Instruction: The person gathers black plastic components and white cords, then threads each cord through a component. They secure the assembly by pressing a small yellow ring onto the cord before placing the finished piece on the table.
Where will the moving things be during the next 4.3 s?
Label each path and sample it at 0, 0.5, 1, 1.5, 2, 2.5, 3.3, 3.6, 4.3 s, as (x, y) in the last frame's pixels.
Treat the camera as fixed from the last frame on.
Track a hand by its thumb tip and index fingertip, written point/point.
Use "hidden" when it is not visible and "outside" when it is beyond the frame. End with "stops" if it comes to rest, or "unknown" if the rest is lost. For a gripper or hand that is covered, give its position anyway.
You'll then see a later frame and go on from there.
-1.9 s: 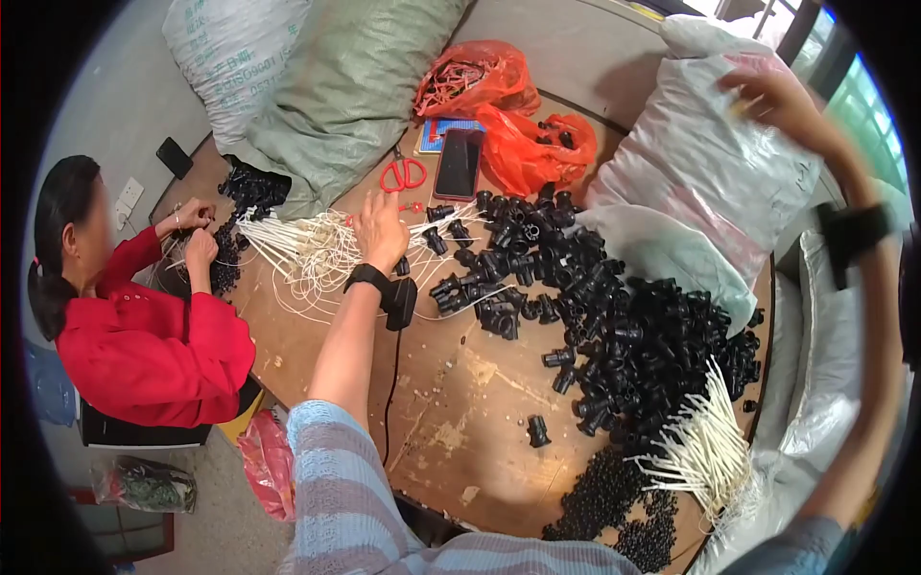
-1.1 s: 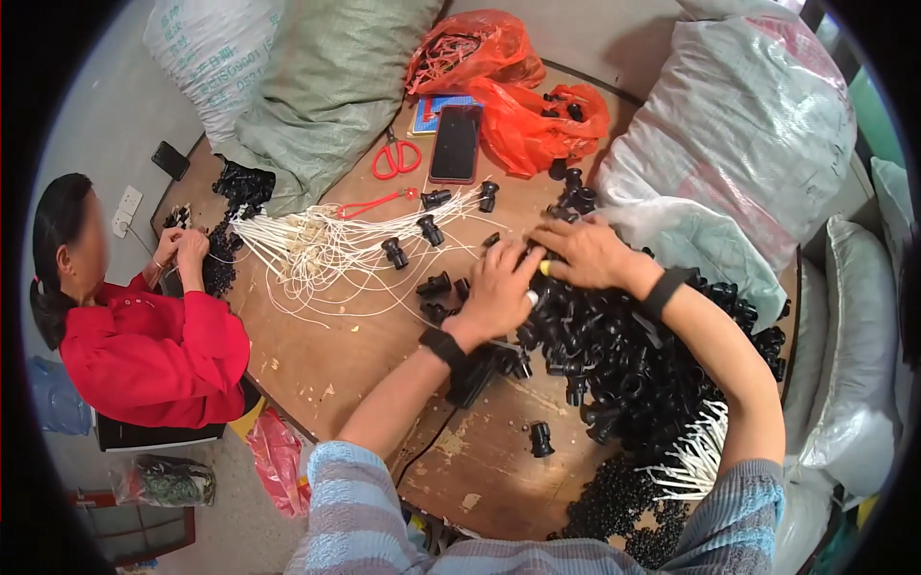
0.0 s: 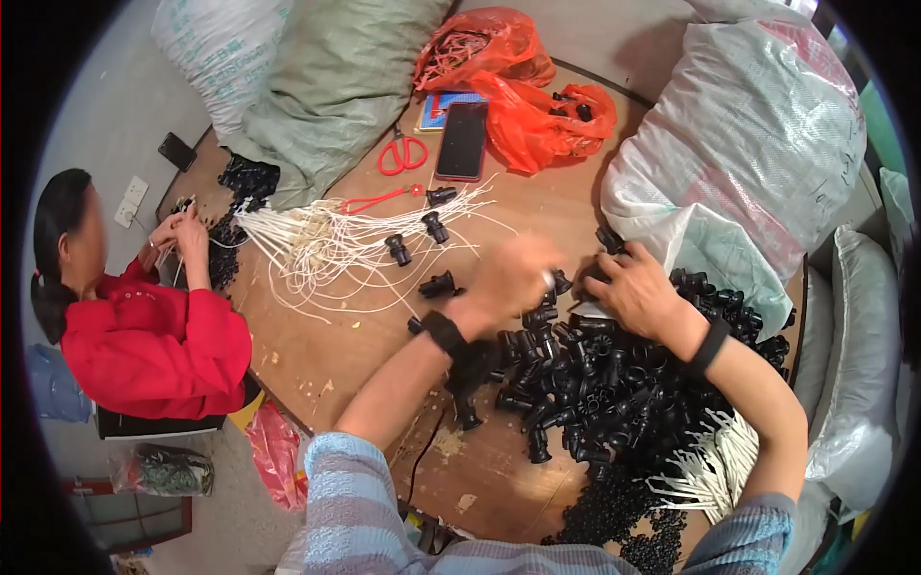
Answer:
pile of black plastic components: (604, 367) (599, 375) (599, 382) (623, 399) (616, 388) (614, 416) (623, 400) (614, 407) (643, 386)
white woven sack with pink stripes: (737, 151) (737, 151) (737, 151) (737, 151) (737, 151) (737, 151) (748, 196) (731, 190) (729, 224)
left hand: (536, 278)/(556, 262) (438, 207)/(443, 186) (492, 340)/(508, 316) (492, 383)/(512, 350) (473, 244)/(490, 234) (549, 355)/(576, 306) (532, 273)/(542, 236) (557, 346)/(589, 301) (549, 392)/(564, 351)
right hand: (606, 302)/(591, 283) (638, 342)/(632, 309) (518, 337)/(499, 294) (639, 286)/(615, 262) (588, 273)/(574, 243) (578, 389)/(575, 361) (623, 250)/(614, 238) (653, 193)/(655, 192) (657, 525)/(668, 496)

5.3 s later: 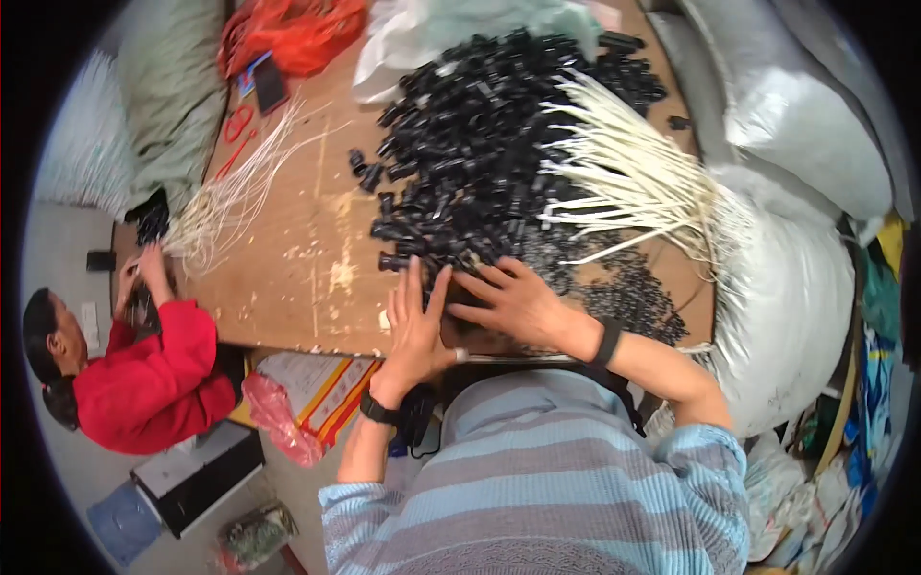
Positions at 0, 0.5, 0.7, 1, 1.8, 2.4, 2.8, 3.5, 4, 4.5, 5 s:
pile of black plastic components: (482, 144) (469, 120) (460, 119) (478, 126) (472, 131) stops
bundle of white cords: (636, 172) (636, 172) (636, 172) (636, 172) (633, 171) (616, 182) (636, 223) (633, 206) (639, 214) stops
white cord: hidden hidden hidden hidden hidden hidden hidden hidden (575, 241) (549, 274) (537, 296)
black plastic component: hidden hidden hidden hidden hidden hidden hidden hidden (465, 267) (466, 269) (496, 293)
left hand: (456, 343)/(446, 265) (456, 208)/(433, 138) (440, 191)/(420, 126) (473, 261)/(489, 229) (587, 291)/(611, 276) (615, 233)/(661, 207) (604, 237)/(649, 194) (553, 278)/(583, 263) (464, 278)/(475, 256) (467, 279)/(480, 245) (478, 288)/(503, 279)
right hand: (490, 318)/(459, 304) (763, 290)/(771, 243) (848, 337)/(859, 299) unknown

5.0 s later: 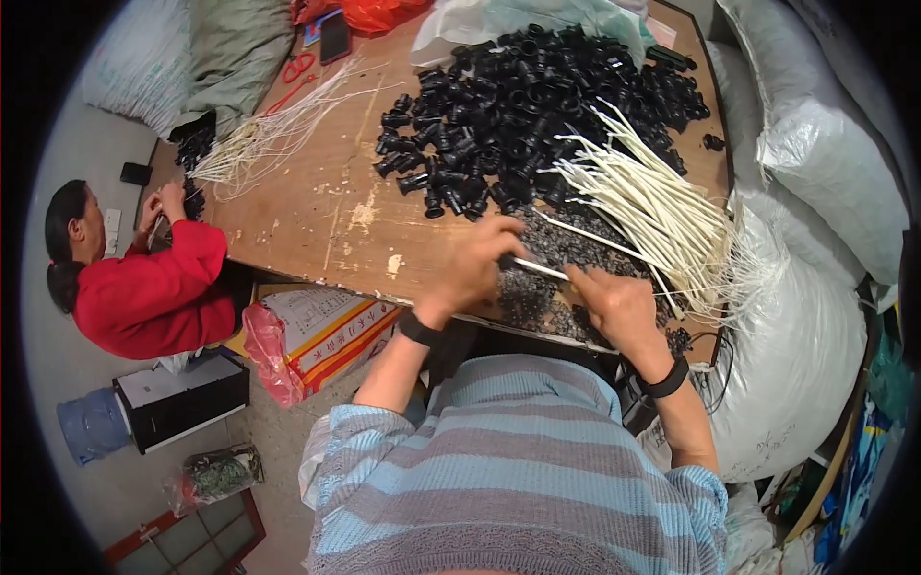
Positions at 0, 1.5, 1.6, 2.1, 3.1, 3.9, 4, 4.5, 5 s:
white cord: (544, 270) (510, 272) (511, 273) (518, 279) (512, 284) (518, 285) (514, 288) (521, 299) (525, 294)
black plastic component: (505, 260) (522, 267) (527, 271) (529, 272) (533, 280) (540, 282) (537, 286) (533, 301) (544, 286)
left hand: (488, 253)/(514, 248) (502, 280)/(525, 258) (504, 280)/(529, 261) (524, 285)/(539, 259) (512, 286)/(534, 272) (518, 293)/(544, 257) (520, 299)/(543, 261) (509, 284)/(519, 272) (523, 270)/(526, 262)
right hand: (589, 289)/(573, 269) (566, 287)/(562, 275) (565, 284)/(562, 272) (557, 293)/(553, 283) (562, 294)/(557, 280) (554, 296)/(548, 282) (551, 299)/(545, 283) (550, 296)/(547, 290) (559, 274)/(556, 275)

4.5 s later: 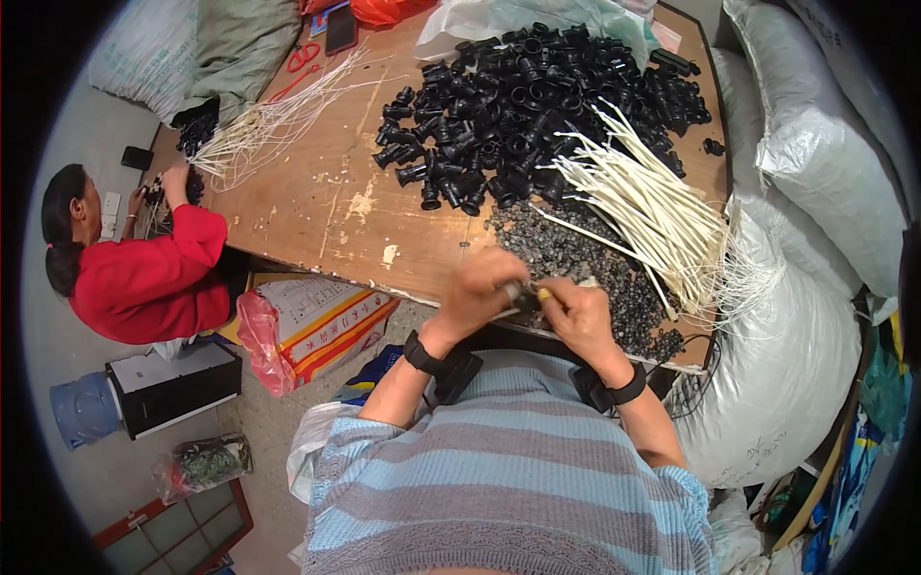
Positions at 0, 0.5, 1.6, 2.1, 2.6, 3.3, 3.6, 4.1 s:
white cord: (515, 295) (520, 290) (516, 291) (510, 285) (507, 283) (503, 286) (472, 292) (353, 262)
black plastic component: (527, 298) (539, 283) (542, 279) (536, 276) (541, 275) (542, 283) (530, 303) (368, 209)
left hand: (504, 280)/(514, 268) (518, 267)/(521, 259) (536, 290)/(551, 267) (536, 281)/(550, 255) (526, 275)/(536, 262) (528, 290)/(545, 267) (518, 299)/(536, 287) (375, 216)/(360, 190)
right hand: (544, 293)/(542, 287) (554, 272)/(552, 273) (571, 276)/(564, 261) (566, 281)/(559, 264) (555, 286)/(561, 276) (554, 288)/(556, 274) (539, 307)/(546, 299) (512, 340)/(498, 320)

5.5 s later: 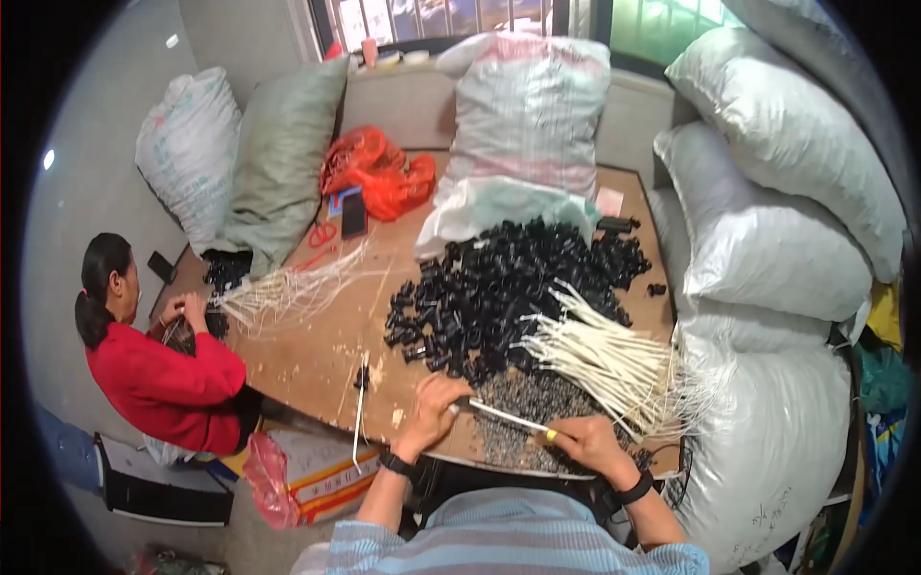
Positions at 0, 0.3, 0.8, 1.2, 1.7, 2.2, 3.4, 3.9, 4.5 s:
white cord: (515, 420) (482, 430) (477, 426) (478, 437) (487, 430) (485, 436) (504, 447) (495, 422) (491, 436)
black plastic component: (462, 402) (512, 425) (491, 418) (502, 428) (503, 421) (506, 429) (529, 438) (521, 429) (517, 430)
left hand: (453, 405)/(468, 394) (506, 436)/(511, 414) (498, 426)/(497, 412) (489, 438)/(504, 420) (504, 435)/(509, 416) (490, 440)/(505, 420) (468, 422)/(475, 407) (512, 427)/(515, 419) (507, 439)/(518, 416)
right hand: (550, 436)/(546, 431) (541, 424)/(547, 418) (519, 435)/(518, 429) (531, 431)/(532, 426) (528, 438)/(523, 429) (531, 434)/(527, 424) (539, 428)/(535, 427) (527, 423)/(527, 422) (538, 439)/(529, 422)

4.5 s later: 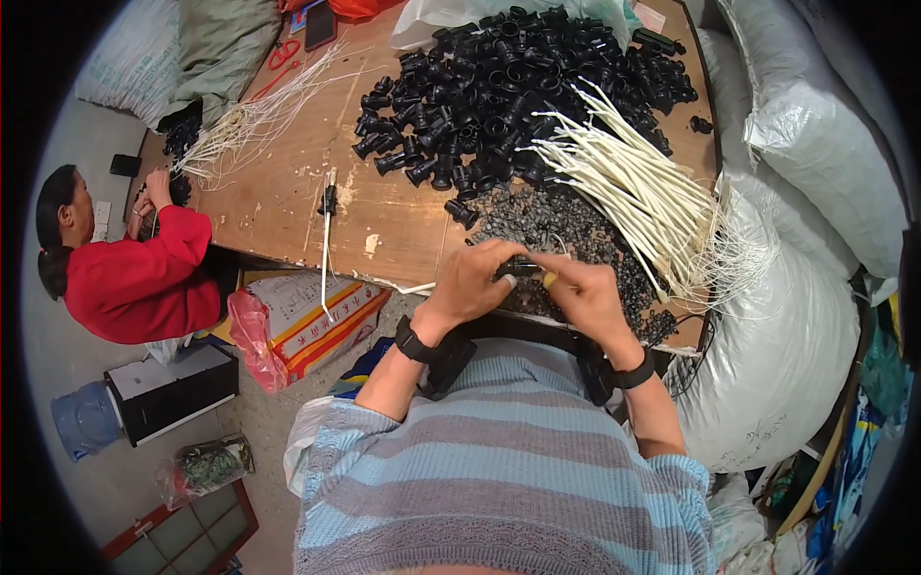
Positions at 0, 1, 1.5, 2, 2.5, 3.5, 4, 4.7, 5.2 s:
white cord: (486, 273) (338, 256) stops
black plastic component: (521, 267) (356, 211) stops
white cord: hidden hidden (622, 239) (546, 255) (541, 268) (484, 263) (469, 267) (481, 270) (494, 258)
black plastic component: (460, 214) (460, 214) (461, 216) (483, 233) (473, 255) (498, 247) (504, 249) (512, 257) (521, 251)
left hand: (507, 275)/(523, 247) (364, 218)/(346, 196) (465, 221)/(461, 209) (475, 245)/(502, 219) (462, 239)/(491, 230) (518, 259)/(519, 247) (487, 262)/(507, 238) (506, 268)/(521, 241) (510, 264)/(507, 246)
right hand: (546, 281)/(537, 258) (511, 306)/(509, 284) (636, 250)/(642, 245) (579, 278)/(569, 256) (597, 283)/(603, 248) (534, 277)/(534, 245) (544, 263)/(540, 249) (535, 270)/(526, 254) (539, 265)/(537, 249)

